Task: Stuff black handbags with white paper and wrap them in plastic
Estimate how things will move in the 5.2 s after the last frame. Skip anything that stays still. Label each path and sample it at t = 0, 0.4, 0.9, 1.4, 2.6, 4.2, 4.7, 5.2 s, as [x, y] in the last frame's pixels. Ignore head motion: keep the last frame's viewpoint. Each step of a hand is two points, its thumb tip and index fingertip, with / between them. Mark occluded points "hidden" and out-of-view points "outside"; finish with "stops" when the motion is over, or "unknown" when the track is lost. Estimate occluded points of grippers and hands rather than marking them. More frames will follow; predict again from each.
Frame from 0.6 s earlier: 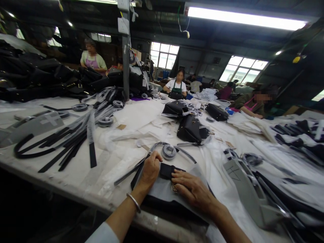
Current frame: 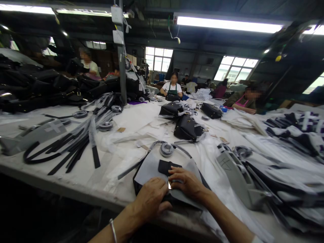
black handbag with gold clasp and translucent cover: [167, 181] [165, 178] [165, 177] [164, 177] [168, 180] hidden [169, 166] [166, 167]
left hand: [169, 205]/[170, 193] [163, 200]/[172, 190] [164, 194]/[173, 190] [164, 194]/[173, 192] [164, 199]/[173, 188] unknown
right hand: [171, 187]/[168, 182] [171, 184]/[168, 186] [169, 185]/[168, 183] [169, 184]/[170, 182] [190, 206]/[179, 184] outside unknown

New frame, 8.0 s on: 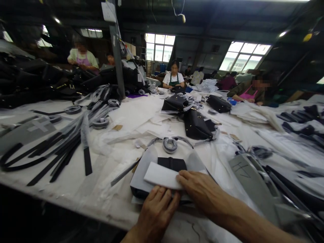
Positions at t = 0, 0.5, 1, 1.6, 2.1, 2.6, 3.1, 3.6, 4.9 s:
black handbag with gold clasp and translucent cover: [170, 175] [172, 177] [173, 177] [173, 176] [172, 176] [171, 177] [171, 175] [168, 172] [171, 168]
long white foam sheet: hidden hidden hidden hidden hidden hidden [186, 202] [182, 189] [177, 175]
folded white foam pad: [172, 178] [170, 183] [169, 185] [169, 182] [171, 181] [170, 183] [168, 180] [160, 173] [163, 162]
translucent plastic strip: hidden hidden hidden hidden hidden hidden hidden [237, 206] [217, 186]
left hand: [174, 207]/[181, 193] [172, 213]/[179, 199] [172, 198]/[177, 182] [169, 199]/[179, 187] [170, 194]/[179, 182] [166, 190]/[177, 184] [161, 189]/[175, 184] [156, 184]/[169, 173] [151, 180]/[160, 165]
right hand: [189, 186]/[180, 184] [182, 192]/[169, 180] [184, 209]/[174, 184] [187, 203]/[179, 184] [185, 191]/[178, 181] [181, 175]/[180, 163] [189, 165]/[186, 162] [247, 191]/[248, 194] [225, 188]/[224, 191]

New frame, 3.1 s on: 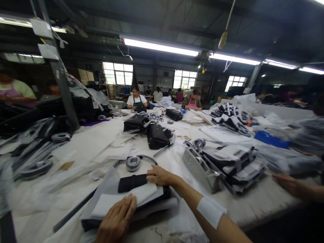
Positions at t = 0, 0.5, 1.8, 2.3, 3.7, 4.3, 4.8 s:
black handbag with gold clasp and translucent cover: [131, 194] [127, 191] [126, 186] [114, 174] [127, 184] [130, 191] [127, 194]
long white foam sheet: [147, 213] [141, 202] [133, 190] [117, 174] [138, 188] [140, 211] [148, 215]
folded white foam pad: [128, 200] [118, 197] [119, 183] hidden [116, 185] [128, 196] [125, 202]
translucent plastic strip: hidden [189, 193] [167, 183] [140, 213] hidden outside [152, 195]
left hand: [121, 214]/[135, 200] [115, 211]/[126, 192] [107, 208]/[115, 187] [100, 197]/[98, 182] [110, 205]/[121, 182] [129, 206]/[141, 193] [133, 217]/[142, 200]
right hand: [149, 176]/[148, 175] [192, 177]/[194, 179] [172, 181]/[172, 184] [146, 216]/[149, 217] unknown

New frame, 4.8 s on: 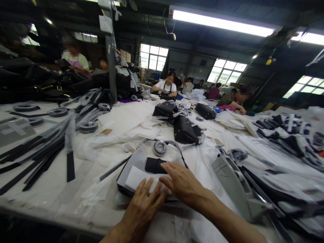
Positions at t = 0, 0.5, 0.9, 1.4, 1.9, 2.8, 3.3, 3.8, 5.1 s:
translucent plastic strip: [175, 186] [174, 155] [173, 154] [173, 153] [174, 154] [179, 178] [176, 175] [180, 180] [179, 182]
left hand: [156, 199]/[167, 189] [160, 201]/[167, 188] [161, 202]/[167, 188] [161, 201]/[167, 188] [162, 200]/[167, 188] [163, 191]/[170, 184] [168, 194]/[176, 189] [168, 196]/[178, 192] [170, 205]/[177, 194]
right hand: [166, 176]/[164, 167] [170, 158]/[174, 164] [170, 155]/[175, 154] [171, 153]/[173, 153] [173, 153]/[174, 156] [179, 198]/[173, 203] [171, 163]/[172, 167] [191, 190]/[186, 186] [178, 198]/[178, 204]

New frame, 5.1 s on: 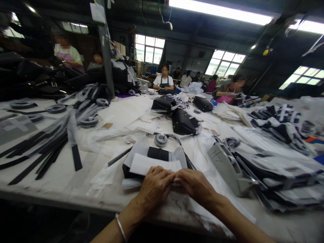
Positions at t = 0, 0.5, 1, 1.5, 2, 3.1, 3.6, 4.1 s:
piece of clear tape: hidden hidden hidden hidden hidden [238, 171] [250, 171] [256, 197]
left hand: [170, 185]/[176, 176] [169, 171]/[169, 176] [172, 176]/[174, 174] [174, 182]/[176, 174] [174, 181]/[176, 175] [175, 180]/[175, 172] [173, 180]/[175, 173] [174, 182]/[176, 175]
right hand: [177, 179]/[177, 184] [170, 167]/[172, 170] [169, 168]/[174, 169] [186, 181]/[184, 186] [176, 179]/[172, 167] [238, 171]/[241, 177] [250, 171]/[250, 176] [246, 201]/[259, 212]

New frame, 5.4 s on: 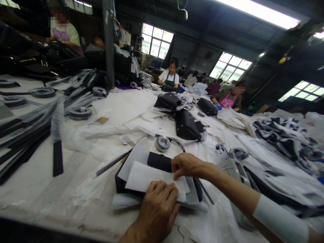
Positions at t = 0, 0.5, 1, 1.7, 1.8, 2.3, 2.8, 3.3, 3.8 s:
black handbag with gold clasp and translucent cover: [158, 175] [158, 175] [160, 177] [161, 182] [161, 181] [161, 183] [160, 180] [162, 181] [164, 172]
folded white foam pad: [156, 180] [154, 177] [160, 184] [162, 188] [162, 188] [162, 189] [160, 185] [161, 186] [163, 175]
translucent plastic strip: [185, 182] [183, 170] [183, 172] [187, 176] [187, 176] [187, 176] [187, 176] [188, 178] [187, 170]
translucent plastic strip: hidden hidden hidden [129, 179] [131, 175] [136, 175] [134, 174] [136, 173] [139, 164]
left hand: [178, 203]/[181, 193] [175, 206]/[179, 196] [150, 200]/[148, 179] [151, 161]/[145, 162] [150, 159]/[145, 160] [140, 204]/[147, 180] [131, 199]/[143, 190] [134, 201]/[145, 188] [132, 193]/[148, 180]
right hand: [176, 176]/[177, 169] [177, 191]/[172, 179] [178, 194]/[177, 174] [149, 210]/[145, 184] [148, 216]/[145, 184] [148, 209]/[145, 183] [149, 198]/[145, 182] [146, 201]/[145, 184] [148, 186]/[147, 176]

